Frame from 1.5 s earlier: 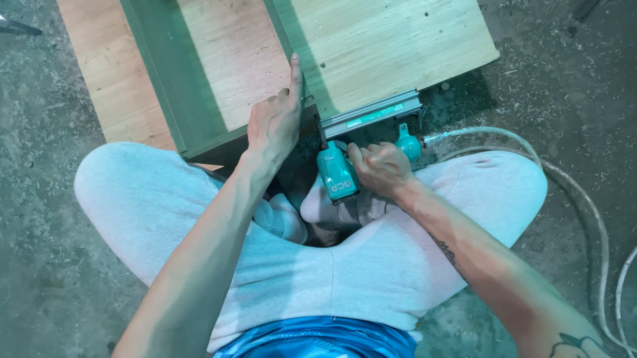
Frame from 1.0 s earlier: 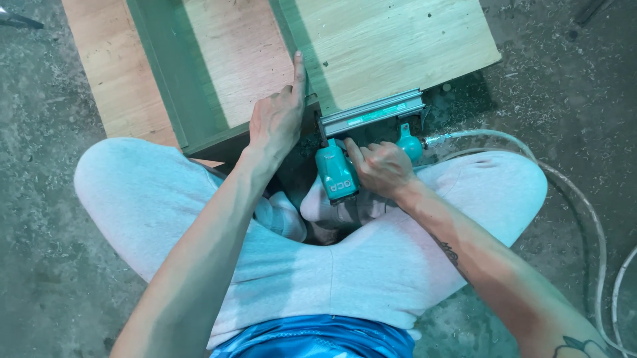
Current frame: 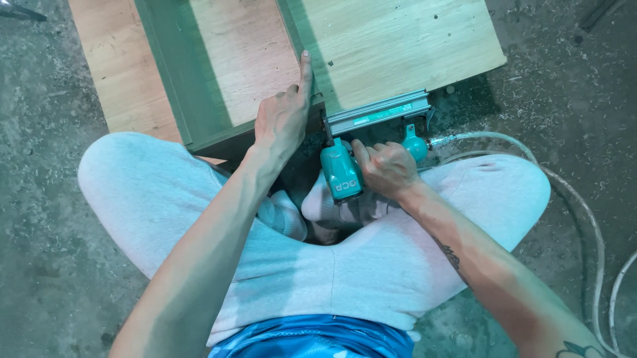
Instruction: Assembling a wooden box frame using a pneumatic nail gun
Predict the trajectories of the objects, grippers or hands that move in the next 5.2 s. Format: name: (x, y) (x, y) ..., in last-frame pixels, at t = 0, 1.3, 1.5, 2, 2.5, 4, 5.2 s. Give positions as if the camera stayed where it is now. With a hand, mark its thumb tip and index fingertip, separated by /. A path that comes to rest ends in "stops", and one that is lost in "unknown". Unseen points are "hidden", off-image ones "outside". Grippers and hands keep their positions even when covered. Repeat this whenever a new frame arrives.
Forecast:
teal pneumatic nail gun: (365, 147) (386, 26) stops
wooden box frame: (231, 72) (231, 72) (221, 29) (218, 19) (208, 15) (214, 32) (214, 32)
left hand: (297, 106)/(305, 55) (221, 159)/(171, 122) (216, 151)/(189, 127) (218, 151)/(196, 136) (216, 151)/(199, 137) (232, 147)/(226, 135) (196, 142)/(186, 132)
right hand: (357, 151)/(357, 141) (328, 43)/(338, 15) (300, 84)/(316, 82) (316, 86)/(327, 88) (306, 83)/(332, 94) (197, 137)/(183, 127) (208, 132)/(195, 125)

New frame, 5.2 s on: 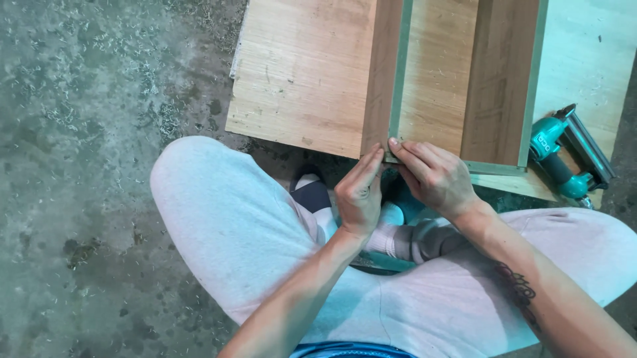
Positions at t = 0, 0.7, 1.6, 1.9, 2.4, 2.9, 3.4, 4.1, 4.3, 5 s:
teal pneumatic nail gun: (564, 154) (564, 154) (564, 154) (564, 154) (564, 154) (564, 154) (570, 154) outside (510, 231) (413, 231)
left hand: (381, 162)/(386, 150) (384, 160)/(383, 151) (381, 163)/(383, 154) (378, 175)/(367, 117) (377, 173)/(401, 116) (378, 174)/(404, 121) (380, 174)/(406, 121) (374, 180)/(402, 125) (370, 182)/(399, 125) (373, 179)/(391, 123)
right hand: (398, 160)/(395, 148) (395, 160)/(393, 149) (395, 165)/(395, 151) (395, 165)/(394, 153) (393, 169)/(394, 155) (392, 177)/(393, 154) (563, 193)/(585, 144) outside (509, 231)/(505, 208) (408, 248)/(403, 216)

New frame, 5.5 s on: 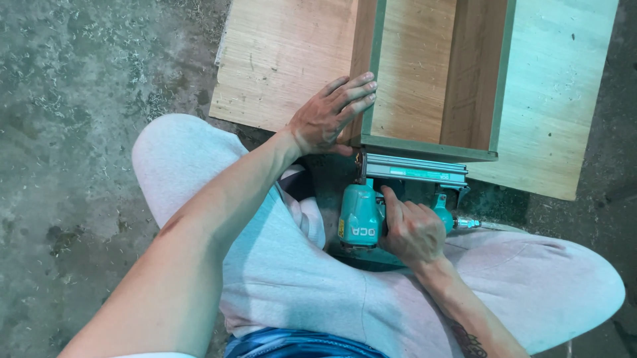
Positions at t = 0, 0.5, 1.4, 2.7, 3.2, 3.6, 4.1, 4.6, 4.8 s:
teal pneumatic nail gun: (394, 199) (421, 219) (544, 133) (544, 133) (558, 124) (565, 131) (603, 107) (456, 205) (415, 207)
left hand: (352, 156)/(377, 95) (354, 153)/(380, 96) (368, 145)/(367, 126) (356, 146)/(359, 136) (350, 144)/(355, 134) (352, 142)/(353, 138) (357, 137)/(359, 130) (358, 138)/(356, 135) (358, 140)/(355, 134)
right hand: (387, 216)/(386, 184) (426, 233)/(409, 202) (562, 93)/(584, 72) (587, 118)/(617, 87) (549, 146)/(584, 124) (548, 155)/(567, 142) (562, 150)/(566, 140) (477, 222)/(463, 195) (431, 241)/(413, 198)

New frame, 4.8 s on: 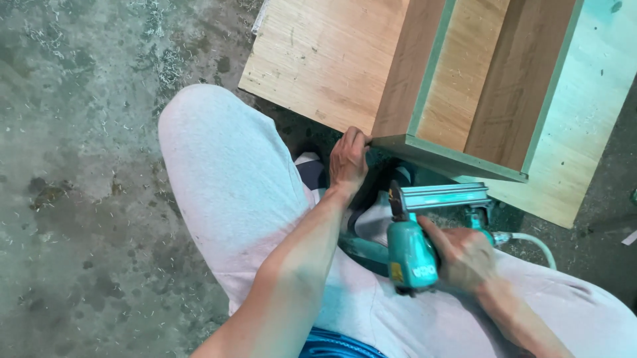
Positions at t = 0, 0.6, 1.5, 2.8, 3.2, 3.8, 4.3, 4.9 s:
teal pneumatic nail gun: (434, 231) (397, 195) (397, 193) (396, 190) stops
left hand: (370, 149)/(369, 143) (371, 147)/(369, 138) (373, 146)/(368, 145) (372, 145)/(375, 135) (373, 144)/(375, 134) (372, 143)/(375, 134) (372, 143)/(374, 130) (369, 143)/(367, 119)
right hand: (436, 259)/(424, 216) (381, 225)/(389, 186) (380, 219)/(391, 185) (382, 207)/(388, 181) (380, 208)/(389, 181) (380, 209)/(389, 182) (377, 208)/(389, 182) (377, 209)/(389, 188)

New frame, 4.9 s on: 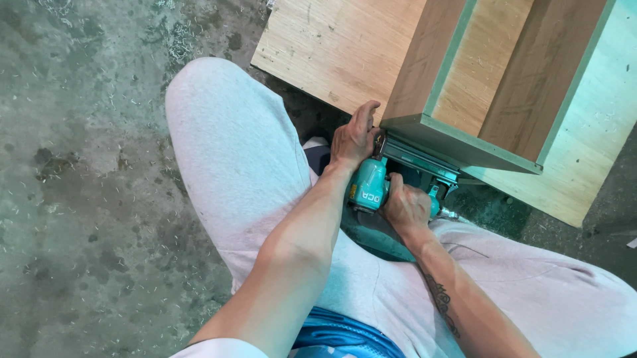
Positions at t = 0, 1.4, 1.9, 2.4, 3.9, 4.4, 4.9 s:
left hand: (378, 128)/(378, 103) (366, 133)/(363, 104) (367, 135)/(370, 117) (369, 133)/(369, 114) (362, 130)/(366, 115) (365, 135)/(376, 119) (370, 132)/(378, 116)
right hand: (380, 196)/(393, 176) (392, 206)/(396, 176) (387, 206)/(394, 167) (384, 209)/(394, 168) (383, 201)/(390, 167) (378, 206)/(387, 170) (376, 202)/(386, 172)

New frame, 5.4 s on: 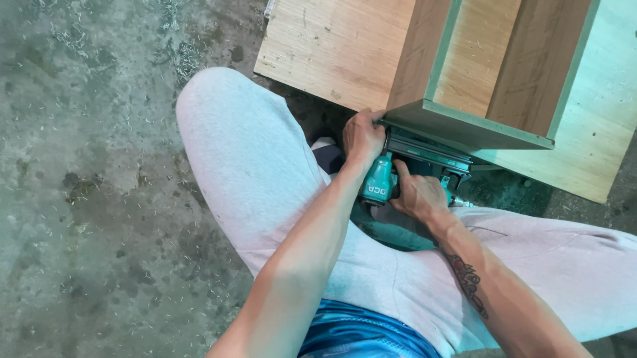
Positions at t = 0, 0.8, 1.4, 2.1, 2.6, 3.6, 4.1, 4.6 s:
left hand: (379, 128)/(387, 113) (434, 72)/(443, 32) (431, 95)/(449, 60) stops

